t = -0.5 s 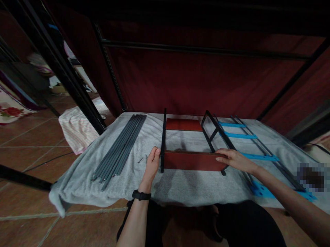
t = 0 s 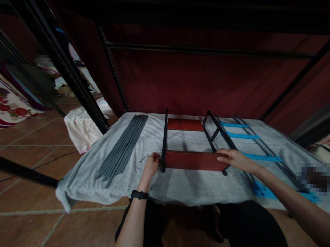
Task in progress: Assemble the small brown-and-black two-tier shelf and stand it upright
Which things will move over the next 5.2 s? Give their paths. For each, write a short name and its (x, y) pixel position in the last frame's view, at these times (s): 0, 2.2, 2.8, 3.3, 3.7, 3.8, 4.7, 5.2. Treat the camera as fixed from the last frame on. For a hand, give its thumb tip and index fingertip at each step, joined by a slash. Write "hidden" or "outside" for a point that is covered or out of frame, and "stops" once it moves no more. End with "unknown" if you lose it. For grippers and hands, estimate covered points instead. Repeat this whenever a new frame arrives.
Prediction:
brown-and-black two-tier shelf: (190, 144) (191, 144) (192, 144) (201, 141) (201, 141) (201, 141) (209, 143) (210, 143)
left hand: (159, 157)/(161, 159) (160, 167)/(161, 166) (153, 156)/(153, 150) (197, 157)/(201, 147) (237, 162)/(241, 149) (239, 163)/(242, 149) (239, 160)/(237, 152) (238, 159)/(237, 150)
right hand: (218, 159)/(215, 158) (218, 159)/(216, 158) (220, 158)/(216, 154) (252, 137)/(238, 136) (259, 142)/(249, 138) (259, 142)/(249, 138) unknown

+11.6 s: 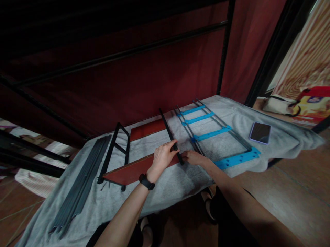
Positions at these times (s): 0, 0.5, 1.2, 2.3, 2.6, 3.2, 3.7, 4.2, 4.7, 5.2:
small metal screw: hidden hidden hidden hidden hidden hidden hidden (104, 187) (155, 181) (179, 156)
left hand: (178, 151)/(177, 141) (178, 151)/(178, 141) (179, 151)/(178, 141) (179, 153)/(179, 143) (179, 154)/(180, 143) (168, 158)/(169, 145) (102, 192)/(104, 192) (104, 181)/(103, 187) (155, 187)/(155, 186) (179, 157)/(179, 157)
right hand: (184, 160)/(181, 161) (185, 160)/(181, 159) (184, 160)/(181, 160) (184, 160)/(180, 159) (184, 160)/(181, 159) (183, 159)/(173, 151) (188, 153)/(183, 152) (187, 150)/(182, 150) (183, 150)/(182, 152) (181, 154)/(178, 154)

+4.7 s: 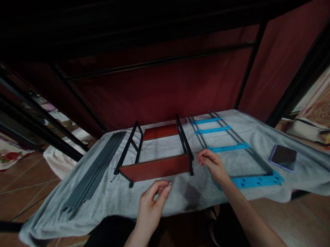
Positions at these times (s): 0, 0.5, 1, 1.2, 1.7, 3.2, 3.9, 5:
small metal screw: (170, 183) (196, 163) (199, 152) (198, 152) (194, 152) stops
left hand: (170, 189)/(168, 188) (195, 164)/(195, 165) (187, 154)/(188, 149) (187, 156)/(189, 148) (188, 155)/(188, 149) (197, 161)/(194, 150) stops
right hand: (200, 157)/(198, 159) (198, 162)/(195, 161) (203, 148)/(201, 150) (201, 150)/(199, 151) (195, 150)/(192, 151) (193, 151)/(190, 158) (193, 152)/(193, 158) (194, 152)/(194, 159)

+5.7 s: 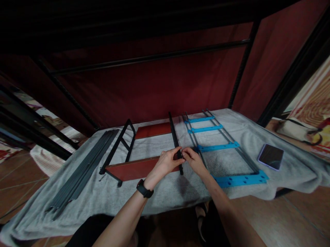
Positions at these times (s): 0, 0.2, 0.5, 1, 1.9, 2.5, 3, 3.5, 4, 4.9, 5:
left hand: (184, 161)/(182, 148) (184, 161)/(182, 148) (184, 161)/(182, 148) (184, 161)/(182, 148) (183, 161)/(182, 147) (173, 157)/(176, 153) stops

